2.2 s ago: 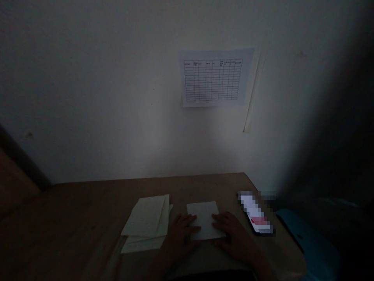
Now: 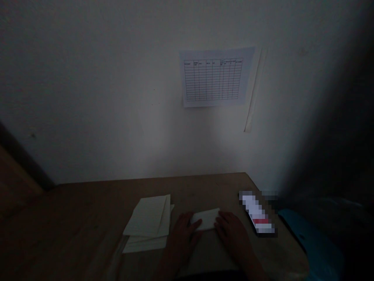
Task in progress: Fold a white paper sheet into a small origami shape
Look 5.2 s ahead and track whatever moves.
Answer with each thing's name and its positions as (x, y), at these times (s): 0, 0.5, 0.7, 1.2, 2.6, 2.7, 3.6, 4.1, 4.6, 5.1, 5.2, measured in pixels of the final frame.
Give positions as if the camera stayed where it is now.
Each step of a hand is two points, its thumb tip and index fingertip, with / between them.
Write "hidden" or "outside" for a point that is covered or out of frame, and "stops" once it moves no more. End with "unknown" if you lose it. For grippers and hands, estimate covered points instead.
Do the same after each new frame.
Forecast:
left hand: (199, 233)/(201, 221) (198, 231)/(202, 221) (198, 231)/(201, 221) (199, 225)/(201, 222) (190, 233)/(199, 219) (190, 233)/(199, 219) (190, 227)/(195, 215) (203, 225)/(201, 212) (201, 226)/(201, 214) (192, 229)/(196, 218) (192, 229)/(196, 218)
right hand: (217, 225)/(215, 221) (218, 224)/(215, 220) (218, 225)/(215, 220) (218, 225)/(215, 221) (225, 226)/(217, 219) (227, 226)/(217, 219) (224, 226)/(216, 217) (212, 226)/(213, 211) (218, 227)/(215, 213) (228, 226)/(217, 212) (229, 226)/(217, 210)

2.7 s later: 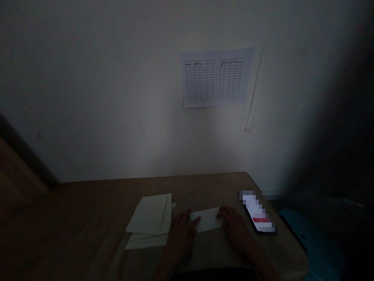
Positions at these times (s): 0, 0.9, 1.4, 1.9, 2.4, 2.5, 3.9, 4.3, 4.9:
left hand: (191, 231)/(200, 218) (191, 226)/(196, 214) (204, 224)/(202, 211) (202, 225)/(202, 213) (193, 228)/(197, 217) (193, 228)/(197, 216) (201, 229)/(197, 213) (191, 231)/(196, 218) (188, 229)/(197, 217)
right hand: (227, 225)/(218, 218) (225, 225)/(217, 216) (213, 224)/(213, 210) (219, 226)/(215, 211) (228, 224)/(218, 211) (229, 224)/(218, 209) (217, 228)/(216, 209) (226, 227)/(218, 207) (230, 225)/(217, 211)

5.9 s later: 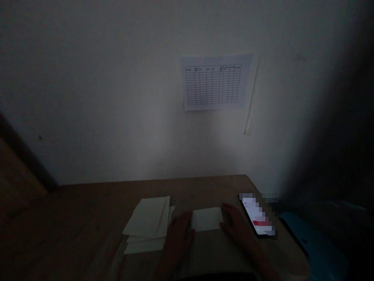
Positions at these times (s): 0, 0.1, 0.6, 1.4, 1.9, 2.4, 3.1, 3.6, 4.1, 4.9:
white paper sheet: (207, 219) (207, 219) (208, 220) (209, 230) (207, 231) (209, 229) (207, 221) stops
left hand: (190, 231)/(192, 214) (189, 231)/(192, 214) (186, 226)/(194, 220) (188, 223)/(194, 233) (190, 232)/(193, 226) (191, 232)/(200, 225) (197, 237)/(203, 226) (201, 247)/(202, 225) (201, 245)/(201, 226) (194, 229)/(194, 225)
right hand: (224, 224)/(221, 208) (225, 224)/(222, 209) (226, 220)/(220, 216) (222, 232)/(219, 219) (219, 233)/(217, 221) (225, 227)/(222, 226) (225, 234)/(214, 224) (225, 235)/(214, 223) (227, 232)/(216, 227) (224, 223)/(223, 220)

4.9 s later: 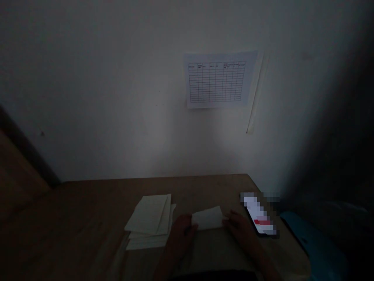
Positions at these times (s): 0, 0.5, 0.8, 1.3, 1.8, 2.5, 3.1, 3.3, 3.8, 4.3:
left hand: (195, 226)/(195, 222) (195, 228)/(200, 221) (196, 229)/(200, 222) (195, 227)/(200, 221) (195, 227)/(200, 219) (195, 227)/(199, 219) (194, 227)/(199, 218) (194, 226)/(199, 218) stops
right hand: (225, 221)/(224, 218) (221, 224)/(216, 218) (220, 227)/(215, 219) (218, 230)/(214, 216) (217, 232)/(214, 215) (217, 232)/(212, 218) (218, 226)/(215, 217) (218, 226)/(215, 215) (219, 225)/(215, 213) (218, 225)/(216, 212)

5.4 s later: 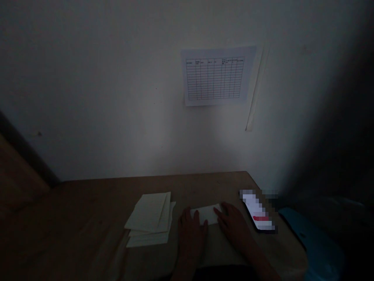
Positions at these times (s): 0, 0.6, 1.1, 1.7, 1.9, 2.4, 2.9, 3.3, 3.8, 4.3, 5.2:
white paper sheet: (206, 215) (206, 215) (206, 215) (207, 216) (206, 216) (209, 212) (209, 215) (209, 215) (211, 226) stops
left hand: (202, 222)/(197, 214) (202, 221)/(196, 212) (192, 226)/(195, 214) (185, 228)/(195, 219) (188, 229)/(196, 220) (206, 219)/(205, 207) (209, 220)/(209, 209) (208, 223)/(211, 210) (217, 232)/(213, 211) (217, 235)/(214, 210) (216, 229)/(215, 209)
right hand: (221, 220)/(215, 209) (213, 222)/(216, 208) (225, 220)/(222, 206) (229, 223)/(220, 212) (227, 223)/(220, 212) (221, 216)/(218, 215) (218, 219)/(217, 218) (217, 219)/(217, 219) (220, 215)/(219, 216) (221, 218)/(220, 218) (218, 205)/(218, 206)

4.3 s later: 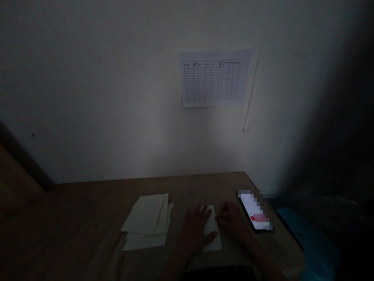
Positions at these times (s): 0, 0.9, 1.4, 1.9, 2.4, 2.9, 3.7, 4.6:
right hand: (219, 219)/(218, 219) (216, 206)/(216, 207) (219, 220)/(220, 223) (221, 226)/(222, 228) (222, 229)/(222, 230) (221, 231)/(221, 232) (224, 240)/(224, 242) (224, 239)/(224, 240)

